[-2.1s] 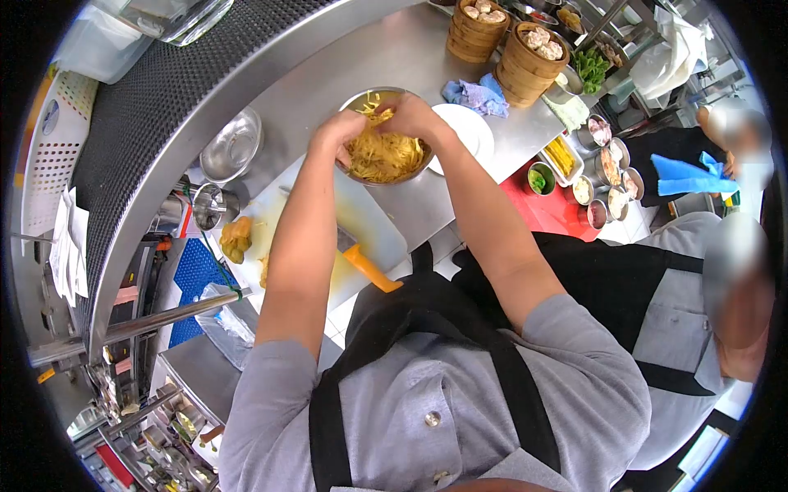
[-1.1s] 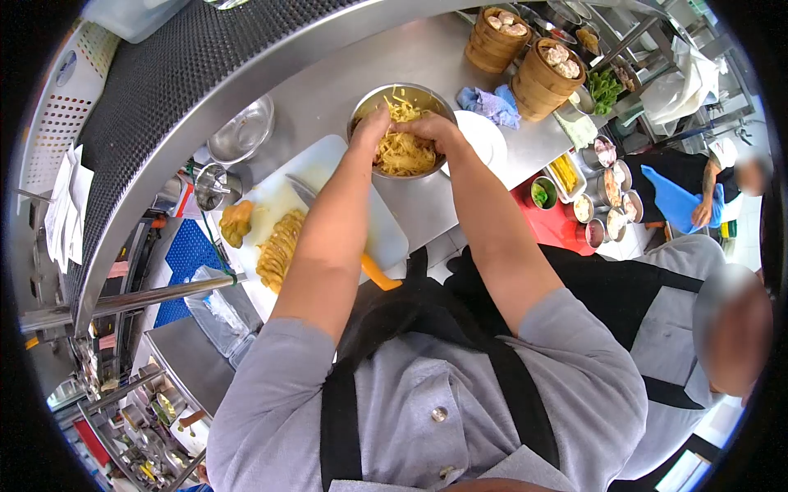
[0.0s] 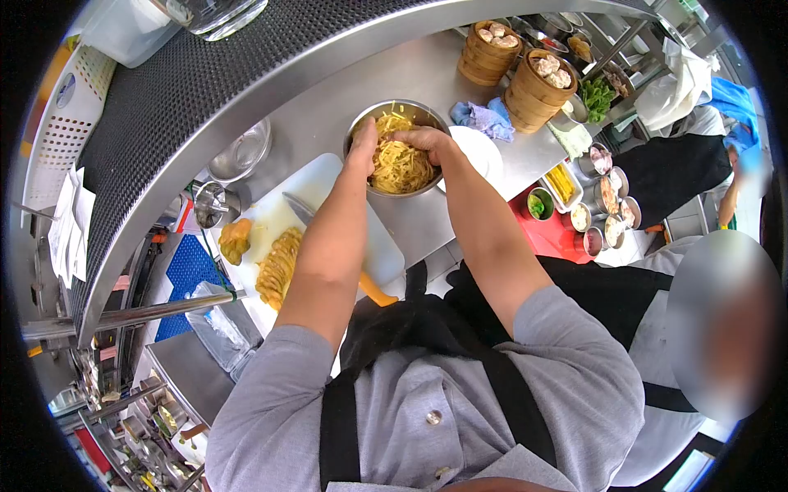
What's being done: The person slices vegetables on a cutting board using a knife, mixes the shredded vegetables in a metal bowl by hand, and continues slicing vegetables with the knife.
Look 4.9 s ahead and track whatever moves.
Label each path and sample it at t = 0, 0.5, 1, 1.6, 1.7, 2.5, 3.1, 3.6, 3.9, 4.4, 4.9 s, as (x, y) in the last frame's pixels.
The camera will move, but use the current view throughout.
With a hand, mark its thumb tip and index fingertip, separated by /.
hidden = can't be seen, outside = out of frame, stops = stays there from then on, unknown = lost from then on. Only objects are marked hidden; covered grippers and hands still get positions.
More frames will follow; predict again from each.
left hand: (368, 118)/(373, 126) (392, 125)/(389, 128) (382, 146)/(387, 125) (378, 157)/(383, 134) (373, 147)/(384, 119) (377, 140)/(385, 114) (381, 148)/(385, 131) (397, 138)/(400, 123) (415, 145)/(412, 137) (448, 147)/(456, 107) (477, 188)/(484, 155)
right hand: (389, 140)/(395, 141) (401, 147)/(399, 119) (417, 145)/(409, 127) (408, 163)/(406, 130) (411, 146)/(406, 121) (426, 111)/(427, 107) (426, 141)/(422, 122) (425, 143)/(427, 136) (440, 161)/(445, 153) (516, 190)/(532, 164) (504, 321)/(525, 301)

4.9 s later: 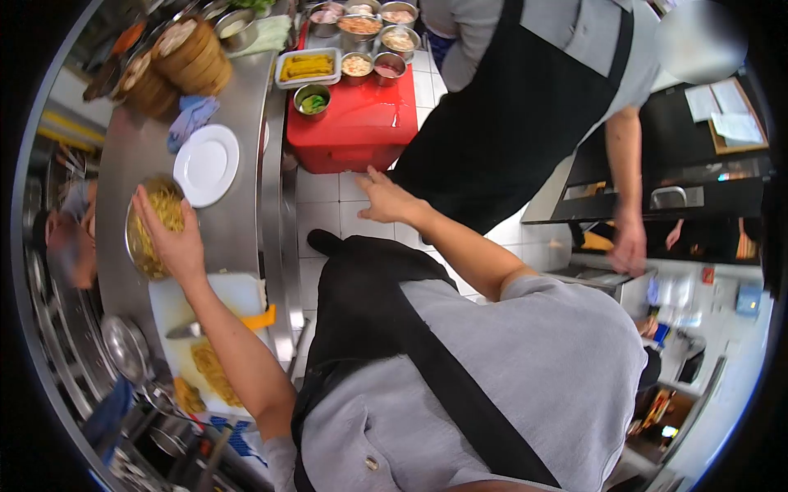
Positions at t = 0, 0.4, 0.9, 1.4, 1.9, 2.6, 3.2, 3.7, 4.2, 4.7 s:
knife with orange handle: (234, 325) (234, 325) (234, 325) (234, 325) (234, 325) (234, 325) (205, 333) (207, 344) (223, 344) (204, 346)
left hand: (171, 200)/(143, 184) (218, 362)/(205, 352) (254, 422)/(248, 418) (125, 301)/(116, 304) (149, 262)/(130, 250) (183, 358)/(173, 353) (201, 363)/(196, 361) (200, 359)/(196, 358) stops
right hand: (364, 214)/(361, 178) (302, 199)/(309, 198) (217, 337)/(223, 334) (113, 184)/(121, 179) (168, 227)/(148, 216) (220, 321)/(208, 305) (232, 341)/(227, 325) (231, 349)/(225, 337) (248, 349)/(241, 337) (223, 349)/(220, 341)

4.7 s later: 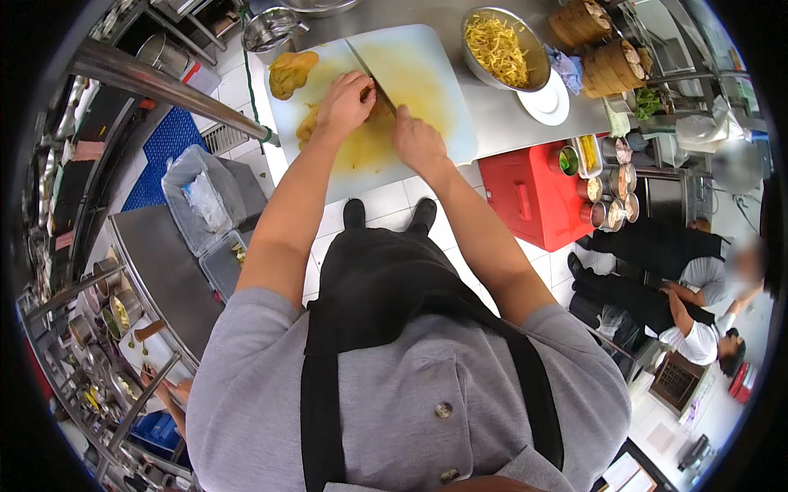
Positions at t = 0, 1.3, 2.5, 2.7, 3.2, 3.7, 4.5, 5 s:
knife with orange handle: (385, 98) (388, 113) (420, 106) (397, 112) (387, 104) (389, 103) (395, 99) (397, 125)
right hand: (402, 126)/(405, 120) (410, 144)/(415, 136) (434, 137)/(436, 134) (419, 142)/(422, 135) (410, 138)/(411, 132) (413, 134)/(415, 128) (411, 125)/(414, 124) (424, 160)/(426, 151)

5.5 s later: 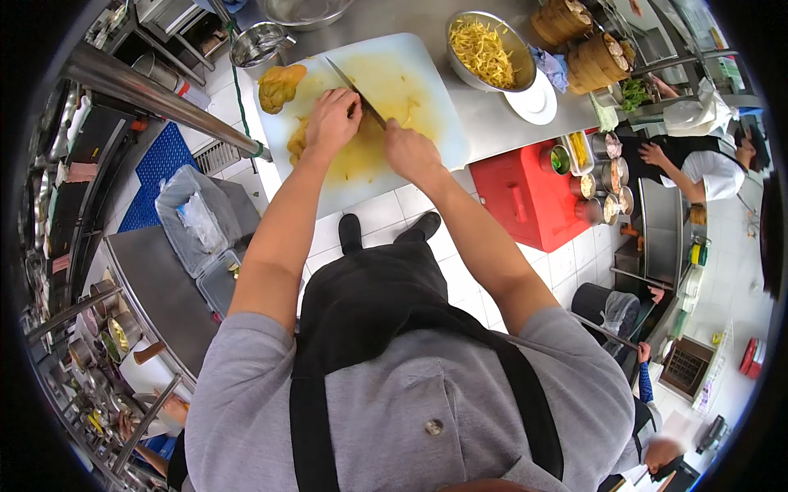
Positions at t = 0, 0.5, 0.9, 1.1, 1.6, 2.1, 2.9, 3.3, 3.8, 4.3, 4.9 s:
knife with orange handle: (371, 109) (380, 122) (363, 102) (367, 106) (380, 121) (364, 104) (389, 136) (362, 105) (376, 122) (363, 108) (384, 131)
right hand: (392, 135)/(395, 131) (408, 154)/(410, 148) (386, 132)/(389, 127) (387, 133)/(392, 128) (404, 151)/(406, 146) (384, 130)/(388, 128) (415, 165)/(417, 160) (386, 131)/(390, 127) (401, 148)/(403, 146) (387, 134)/(390, 130) (411, 160)/(413, 155)

